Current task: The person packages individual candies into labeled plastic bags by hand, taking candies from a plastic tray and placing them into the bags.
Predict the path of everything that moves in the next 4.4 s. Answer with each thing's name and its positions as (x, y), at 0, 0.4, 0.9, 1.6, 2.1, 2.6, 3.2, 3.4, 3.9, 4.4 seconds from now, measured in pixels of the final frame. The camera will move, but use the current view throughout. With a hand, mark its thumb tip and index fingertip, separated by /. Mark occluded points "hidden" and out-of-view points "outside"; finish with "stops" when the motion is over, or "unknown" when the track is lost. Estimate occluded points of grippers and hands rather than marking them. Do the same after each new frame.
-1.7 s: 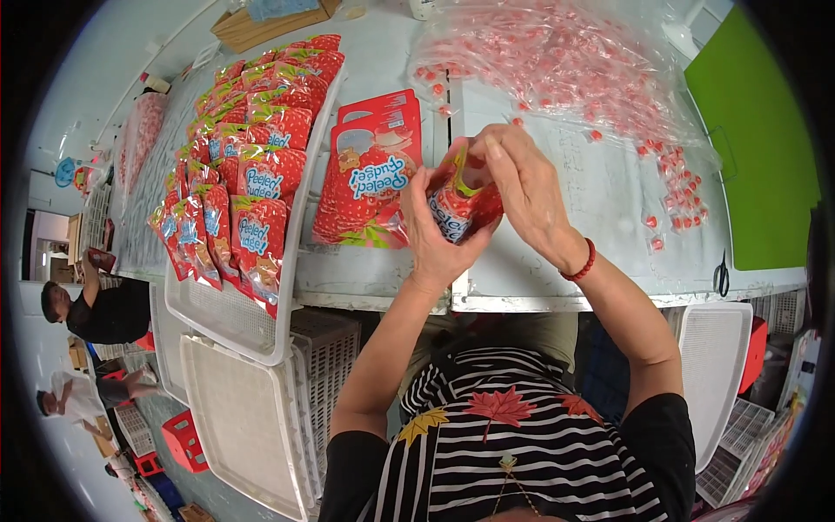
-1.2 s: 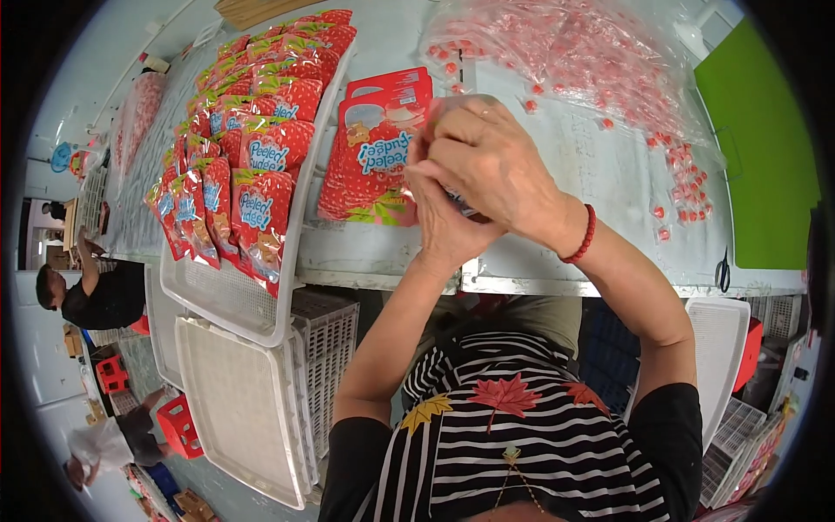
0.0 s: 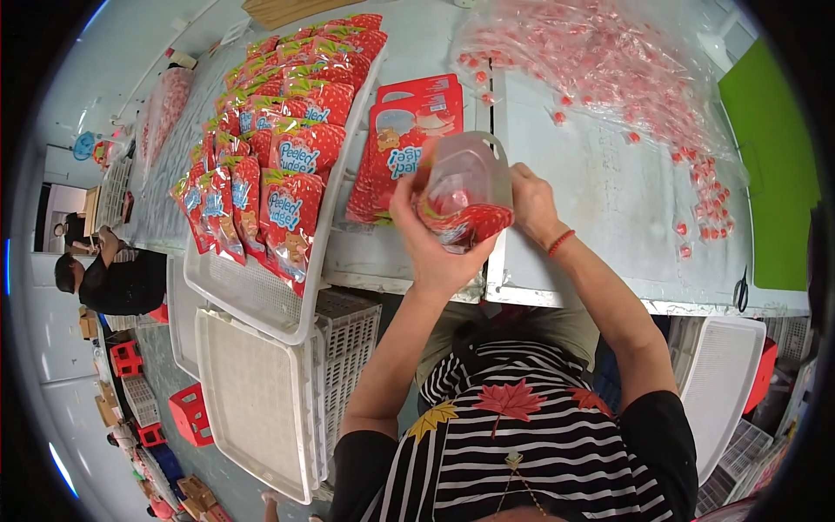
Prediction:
red Peeled Fudge pouch: (462, 202) (506, 212) (517, 228) (506, 234) (520, 256) (521, 223) (532, 255) (523, 261) (517, 261) (493, 257)
left hand: (500, 227)/(406, 175) (534, 228)/(463, 167) (480, 178)/(456, 129) (456, 182)/(476, 180) (527, 198)/(517, 200) (522, 200)/(515, 187) (542, 211)/(535, 200) (537, 209)/(522, 203) (534, 207)/(518, 198) (497, 209)/(490, 190)
right hand: (502, 181)/(506, 183) (496, 163)/(510, 157) (519, 218)/(532, 201) (542, 208)/(558, 186) (544, 214)/(562, 201) (566, 203)/(550, 175) (566, 193)/(578, 191) (559, 201)/(561, 191) (556, 196)/(573, 192) (578, 207)/(595, 199)

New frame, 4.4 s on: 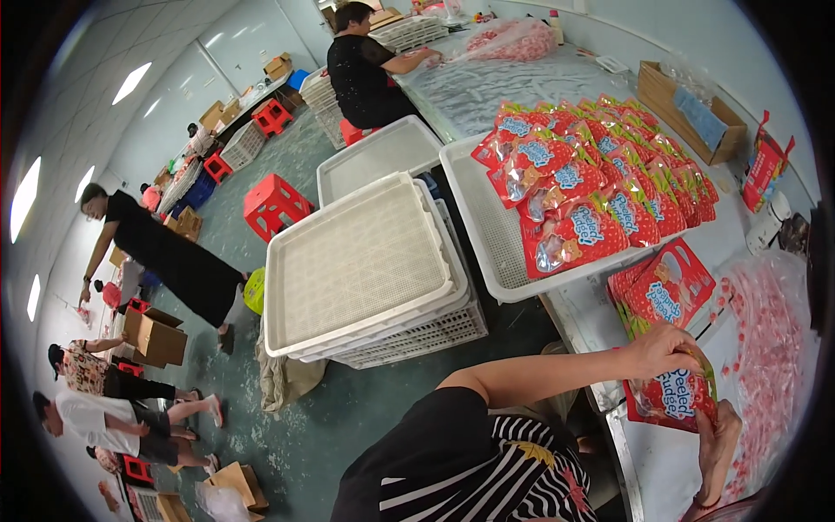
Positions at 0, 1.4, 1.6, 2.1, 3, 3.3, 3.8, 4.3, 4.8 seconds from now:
red Peeled Fudge pouch: (669, 391) (538, 185) (539, 175) (558, 198) stops
red Peeled Fudge pouch: (667, 292) (667, 292) (667, 292) (665, 293) (687, 368) (697, 363) (695, 369) (693, 386) (679, 428)
left hand: (694, 372)/(696, 360) (554, 208)/(522, 181) (549, 195)/(526, 167) (636, 316)/(648, 307) (669, 388)/(666, 378) (671, 389)/(683, 381) (675, 401)/(682, 396) (672, 422)/(690, 411) (627, 457)/(695, 439)
right hand: (703, 416)/(712, 421) (634, 387)/(630, 378) (617, 409)/(615, 406) (626, 410)/(622, 406) (667, 409)/(663, 407) (666, 408)/(663, 410) (662, 414)/(665, 413) (687, 417)/(687, 402) (691, 422)/(683, 409)

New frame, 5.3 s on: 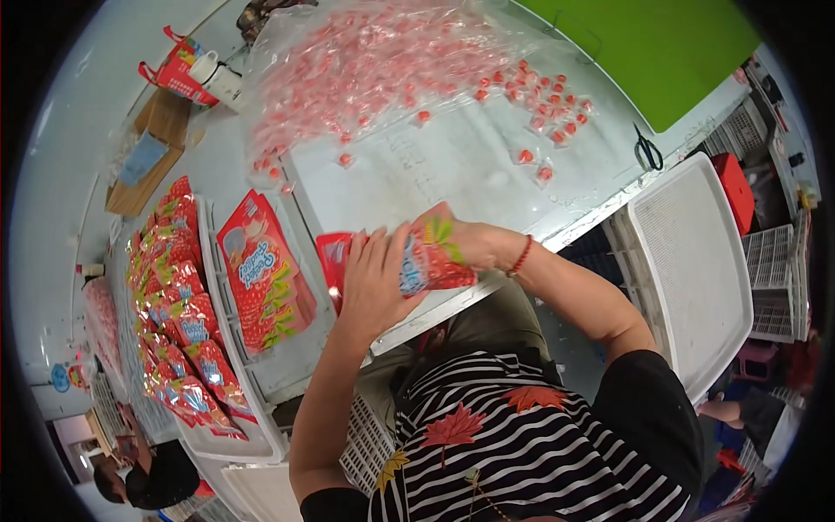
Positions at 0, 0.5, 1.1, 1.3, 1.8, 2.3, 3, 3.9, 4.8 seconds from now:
red Peeled Fudge pouch: (407, 261) (370, 288) (349, 319) (343, 317) (334, 315) (319, 324) (304, 318) (306, 320) (303, 330)
bunch of wrapped red candies: (545, 137) (539, 132) (438, 192) (438, 192) (438, 192) (394, 235) (371, 233) stops
left hand: (419, 289)/(399, 225) (391, 313)/(336, 265) (377, 330)/(310, 295) (370, 330)/(298, 295) (365, 331)/(290, 299) (349, 334)/(277, 311) (332, 336)/(267, 311) (335, 334)/(269, 312) (331, 343)/(266, 323)
right hand: (417, 241)/(408, 247) (522, 140)/(525, 120) (562, 142)/(542, 140) (503, 184)/(500, 173) (521, 186)/(519, 164) (382, 253)/(377, 226) (556, 113)/(556, 100) (481, 154)/(490, 128) (472, 97)/(481, 74)

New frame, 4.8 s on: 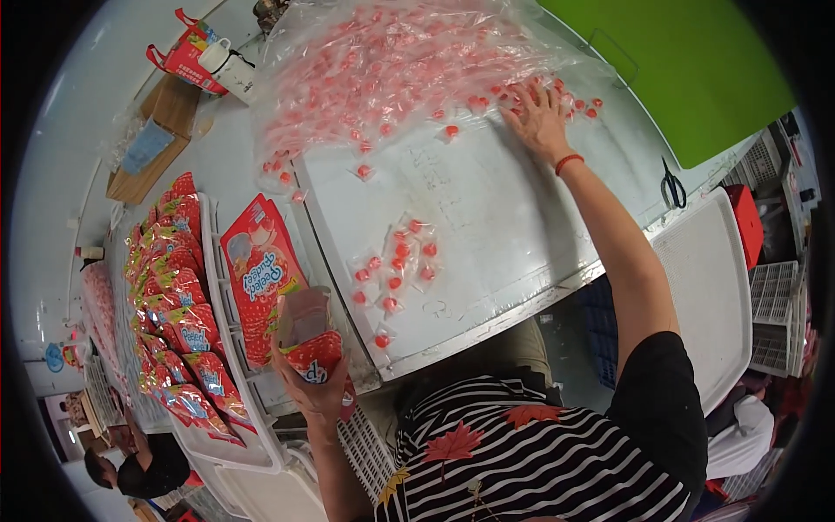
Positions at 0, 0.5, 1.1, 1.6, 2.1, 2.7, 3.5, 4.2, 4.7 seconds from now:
red Peeled Fudge pouch: (311, 350) (308, 345) (313, 345) (331, 323) (363, 278) (367, 273) (384, 284) (307, 344) (331, 319)
bunch of wrapped red candies: (394, 268) (394, 268) (394, 268) (394, 268) (394, 268) hidden hidden (388, 272) (393, 243)
left hand: (338, 361)/(273, 340) (337, 356)/(272, 335) (343, 355)/(275, 334) (359, 331)/(286, 307) (393, 296)/(323, 260) (401, 286)/(331, 251) (417, 300)/(369, 249) (343, 346)/(266, 334) (360, 327)/(293, 306)
right hand: (502, 113)/(514, 90) (552, 134)/(550, 119) (533, 132)/(528, 114) (458, 239)/(452, 204) (459, 198)/(460, 197) (395, 170)/(372, 175) (379, 244)/(369, 238) (416, 287)/(419, 232) (415, 258)/(410, 246)

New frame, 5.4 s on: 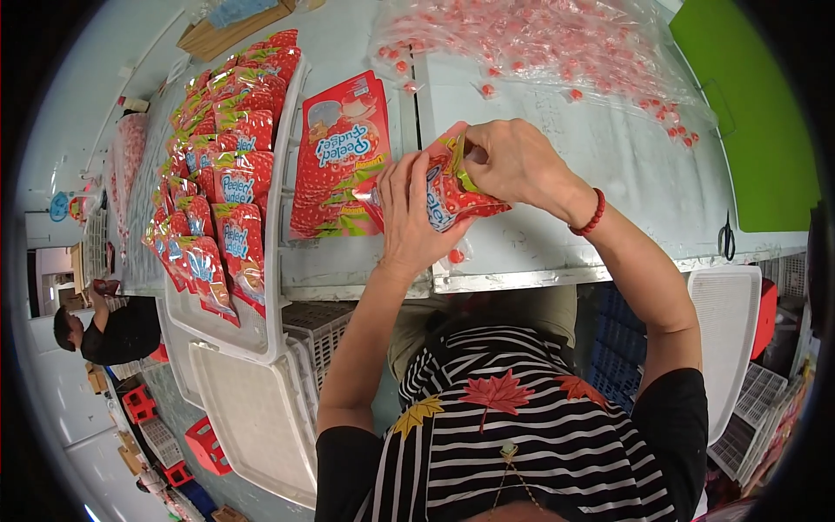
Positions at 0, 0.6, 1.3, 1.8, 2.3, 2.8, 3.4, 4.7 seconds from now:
red Peeled Fudge pouch: (441, 193) (450, 190) (306, 204) (401, 214) (441, 199) (440, 200) (323, 217) (408, 248)
left hand: (466, 216)/(427, 154) (487, 206)/(414, 141) (349, 221)/(308, 204) (435, 231)/(350, 183) (473, 222)/(409, 159) (485, 210)/(400, 152) (384, 222)/(317, 206) (379, 211)/(397, 198)
right hand: (466, 162)/(471, 159) (429, 137)/(411, 96) (438, 189)/(449, 149) (453, 183)/(456, 175) (462, 178)/(460, 157) (414, 147)/(410, 128) (456, 253)/(447, 231) (446, 273)/(471, 240)

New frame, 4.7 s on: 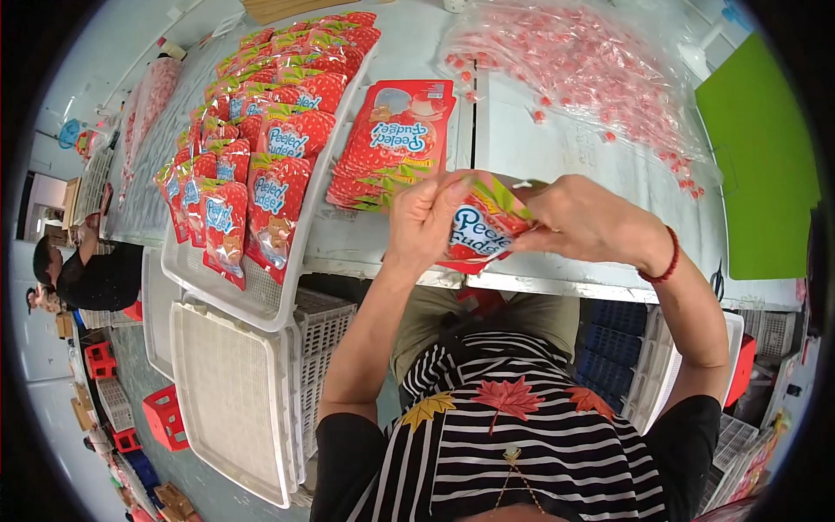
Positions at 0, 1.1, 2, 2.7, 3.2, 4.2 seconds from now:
red Peeled Fudge pouch: (483, 224) (492, 234) (350, 181) (200, 215) (198, 219) (209, 190)
red Peeled Fudge pouch: (275, 205) (275, 205) (275, 205) (275, 205) (275, 205) (284, 187)
left hand: (467, 185)/(478, 179) (472, 199)/(475, 184) (394, 228)/(276, 189) (220, 207)/(183, 223) (203, 215)/(186, 232) (211, 187)/(199, 208)
right hand: (514, 252)/(536, 229) (507, 217)/(517, 200) (399, 173)/(416, 163) (313, 298)/(293, 277) (304, 328)/(291, 309) (297, 244)/(304, 231)

